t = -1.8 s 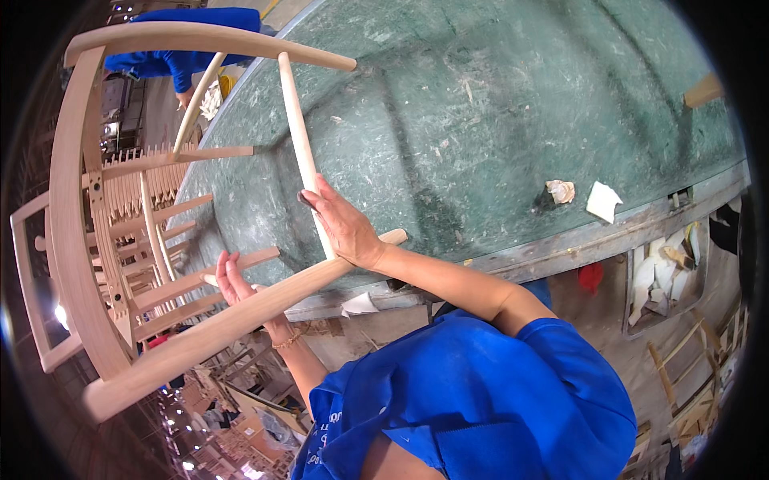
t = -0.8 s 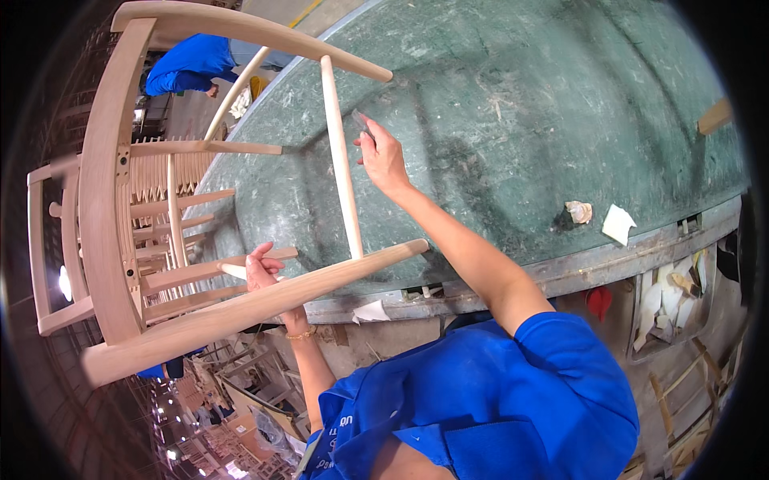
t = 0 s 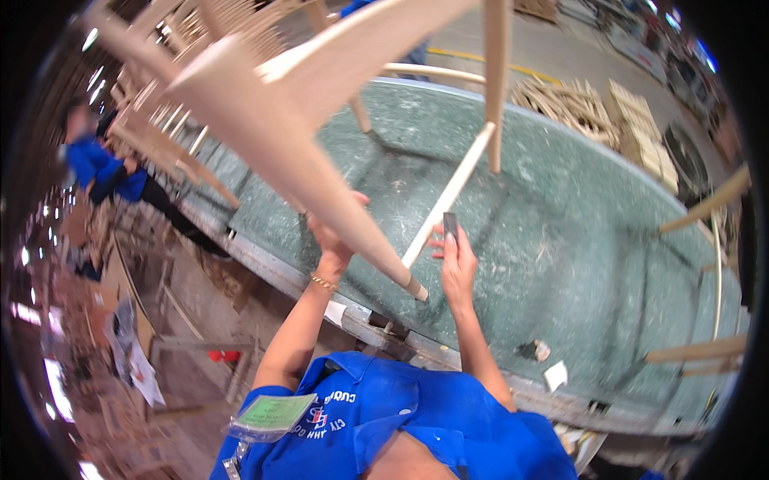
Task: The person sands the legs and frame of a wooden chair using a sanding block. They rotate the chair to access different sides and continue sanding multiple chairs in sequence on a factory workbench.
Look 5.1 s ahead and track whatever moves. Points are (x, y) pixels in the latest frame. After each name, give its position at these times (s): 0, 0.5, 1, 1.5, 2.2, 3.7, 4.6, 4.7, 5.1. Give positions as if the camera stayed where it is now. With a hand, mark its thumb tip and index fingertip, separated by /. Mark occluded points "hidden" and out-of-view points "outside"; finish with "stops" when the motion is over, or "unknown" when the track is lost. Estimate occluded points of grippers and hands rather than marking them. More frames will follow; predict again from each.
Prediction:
wooden chair frame: (336, 120) (347, 120) (436, 97) (598, 158) (607, 151) (580, 60) (580, 31) (577, 24) (587, 18)
dark gray sanding block: (451, 226) hidden hidden hidden hidden (652, 274) (659, 259) (655, 253) (650, 261)
left hand: (347, 194)/(360, 208) (336, 194)/(323, 182) (360, 187)/(348, 185) (558, 352)/(580, 281) (429, 114)/(460, 105) outside (425, 142)/(448, 157) (417, 144)/(442, 158) (417, 153)/(441, 166)
right hand: (446, 234)/(448, 213) (387, 239)/(409, 192) (610, 206)/(630, 185) (659, 307)/(662, 288) (627, 339)/(638, 311) (651, 278)/(664, 260) (659, 261)/(659, 248) (655, 259)/(655, 245) (650, 268)/(651, 253)

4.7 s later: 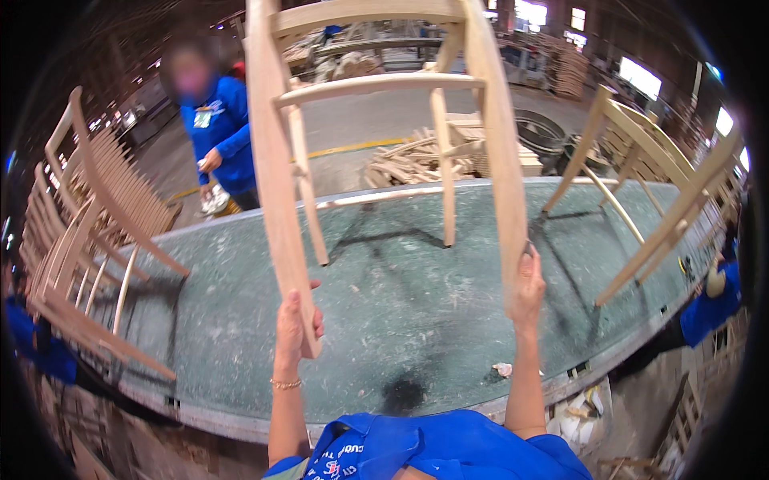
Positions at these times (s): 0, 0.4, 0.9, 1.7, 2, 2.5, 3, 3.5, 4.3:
wooden chair frame: (379, 114) (386, 102) (380, 106) (430, 175) (456, 190) (505, 198) (439, 226) (446, 204) (448, 188)
dark gray sanding block: (527, 250) (526, 258) (528, 267) (472, 349) (590, 346) (583, 326) (576, 309) (570, 295) (557, 317)
left hand: (289, 289)/(314, 286) (292, 297)/(317, 293) (296, 309)/(324, 304) (477, 411)/(478, 386) (345, 288)/(309, 272) (305, 272)/(299, 266) (268, 243)/(248, 235) (305, 160)/(287, 158) (319, 131)/(300, 121)
right hand: (528, 256)/(525, 242) (528, 265)/(525, 250) (530, 275)/(529, 258) (440, 360)/(473, 302) (551, 347)/(595, 307) (567, 372)/(583, 350) (554, 324)/(542, 311) (561, 285)/(549, 286) (550, 305)/(548, 303)

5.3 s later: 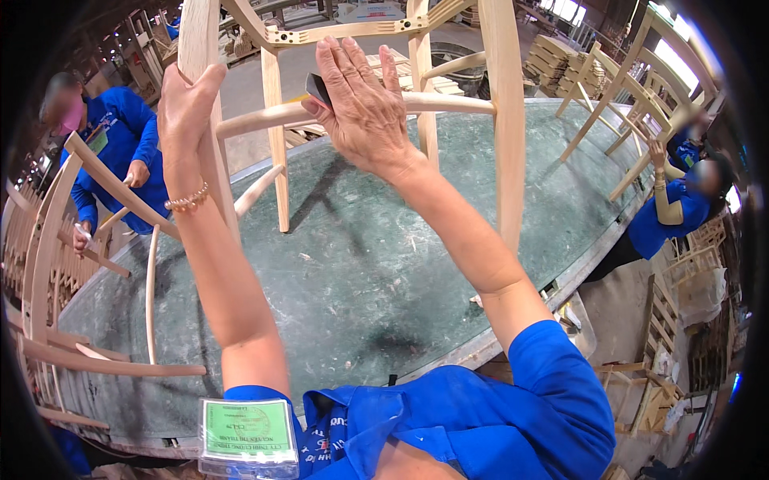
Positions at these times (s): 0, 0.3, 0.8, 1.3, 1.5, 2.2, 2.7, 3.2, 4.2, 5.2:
wooden chair frame: (348, 102) (353, 97) (352, 94) (350, 101) (352, 100) (357, 100) (363, 94) (361, 100) (361, 105) (358, 109)
dark gray sanding block: (318, 90) (416, 76) (518, 90) (405, 101) (431, 104) (379, 110) (439, 110) (382, 106) (461, 123) (438, 122)
left hand: (218, 63)/(197, 66) (223, 55)/(199, 60) (225, 57)/(202, 63) (228, 60)/(205, 65) (225, 61)/(200, 68) (219, 69)/(194, 75) (222, 64)/(198, 68) (224, 62)/(200, 67) (222, 81)/(192, 82) (218, 75)/(191, 81)
right hand: (315, 105)/(324, 46) (386, 81)/(409, 34) (484, 95)/(483, 80) (404, 117)/(413, 88) (431, 116)/(435, 89) (399, 121)/(404, 95) (419, 124)/(432, 98) (375, 124)/(389, 95) (444, 135)/(458, 109) (407, 139)/(426, 105)

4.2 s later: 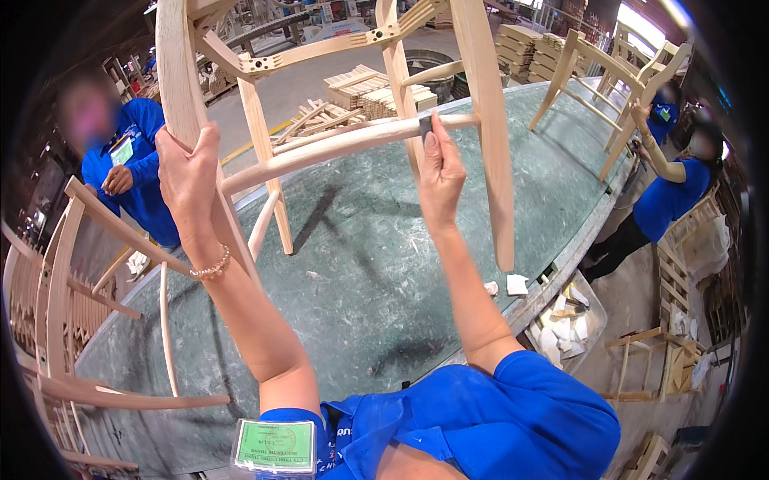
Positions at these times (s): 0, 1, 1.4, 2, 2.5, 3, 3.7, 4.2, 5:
wooden chair frame: (336, 126) (334, 130) (340, 102) (329, 101) (339, 100) (345, 132) (469, 173) (482, 173) (482, 120)
dark gray sanding block: (427, 126) (406, 129) (411, 116) (416, 160) (518, 166) (519, 174) hidden hidden hidden
left hand: (210, 122)/(182, 126) (207, 118)/(181, 125) (214, 111)/(189, 115) (213, 138)/(179, 134) (220, 165)/(196, 154) (255, 231)/(225, 213) (585, 280)/(577, 241) (321, 191)/(314, 184) (439, 264)/(367, 201)
right hand: (414, 139)/(422, 114) (382, 149)/(393, 116) (398, 132)/(397, 103) (427, 168)/(422, 135) (508, 169)/(522, 148) (511, 172)/(525, 156) (586, 287)/(568, 264) (606, 270)/(595, 244) (628, 199)/(613, 189)

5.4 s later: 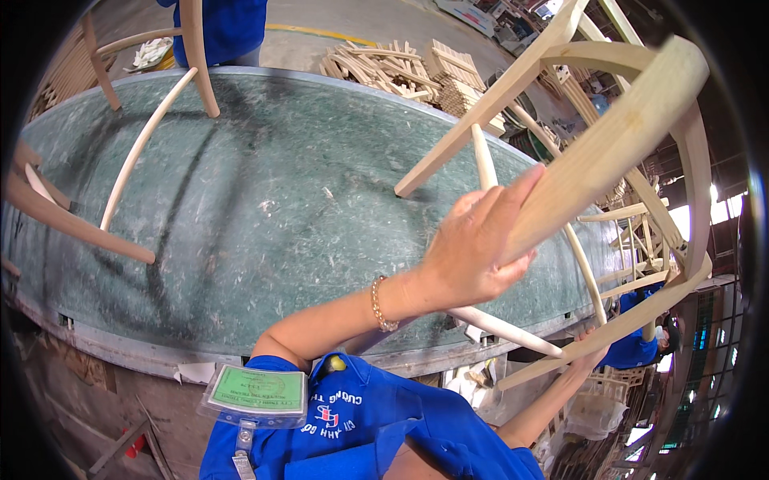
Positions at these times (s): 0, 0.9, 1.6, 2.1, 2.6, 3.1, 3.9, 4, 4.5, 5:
wooden chair frame: (571, 198) (505, 277) (567, 215) (573, 196) (568, 177) (555, 166) stops
dark gray sanding block: hidden (479, 382) (417, 314) stops
small glue bottle wrapped in beige tape: (498, 332) (498, 332) (491, 320) (538, 248) (527, 147) (521, 121) (504, 112) stops
left hand: (527, 256)/(536, 165) (529, 126)/(512, 107) (528, 128)/(510, 105) (541, 128)/(522, 102) (543, 116)/(522, 95) (555, 118)/(515, 76) (554, 119)/(514, 75) (554, 119)/(514, 74) (557, 120)/(516, 73) (559, 122)/(517, 74)
right hand: (610, 330)/(603, 317) (490, 377)/(478, 365) (444, 316)/(461, 304) (508, 234)/(491, 239) (507, 129)/(494, 135) (487, 116)/(485, 109) (476, 107)/(478, 100) (474, 107)/(478, 100) (479, 110)/(481, 105) (480, 111)/(483, 107)

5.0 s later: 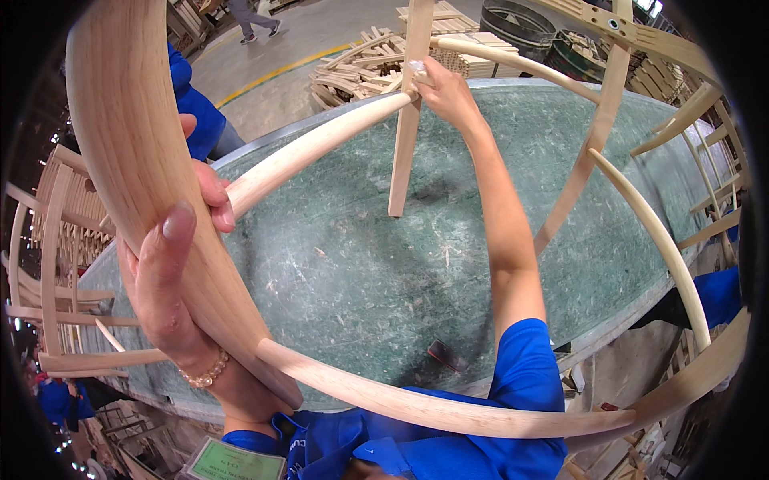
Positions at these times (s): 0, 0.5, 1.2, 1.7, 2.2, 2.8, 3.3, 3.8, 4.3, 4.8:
wooden chair frame: (421, 180) (418, 190) (456, 320) (478, 317) (463, 245) (450, 179) (463, 187) (471, 192) (456, 187) (460, 196)
small glue bottle wrapped in beige tape: (417, 74) (436, 86) (421, 288) (413, 310) (404, 332) stops
white square pad: (539, 347) (539, 347) (539, 347) (541, 342) (510, 224) (427, 101) (407, 120) (438, 107) (428, 63) (426, 90)
left hand: (178, 209)/(184, 132) (180, 213)/(183, 136) (187, 200)/(185, 147) (196, 188)/(198, 125) (208, 209)/(232, 173) (200, 234)/(186, 134) (204, 219)/(203, 129) (209, 219)/(205, 132) (208, 227)/(202, 129) (208, 200)/(212, 114)
right hand: (418, 80)/(422, 70) (427, 85)/(439, 85) (401, 287)/(410, 272) (537, 343)/(545, 331) (511, 216)/(516, 199) (425, 111)/(425, 91) (418, 123)/(408, 113) (453, 112)/(441, 106) (442, 69)/(423, 56) (435, 98)/(429, 86)

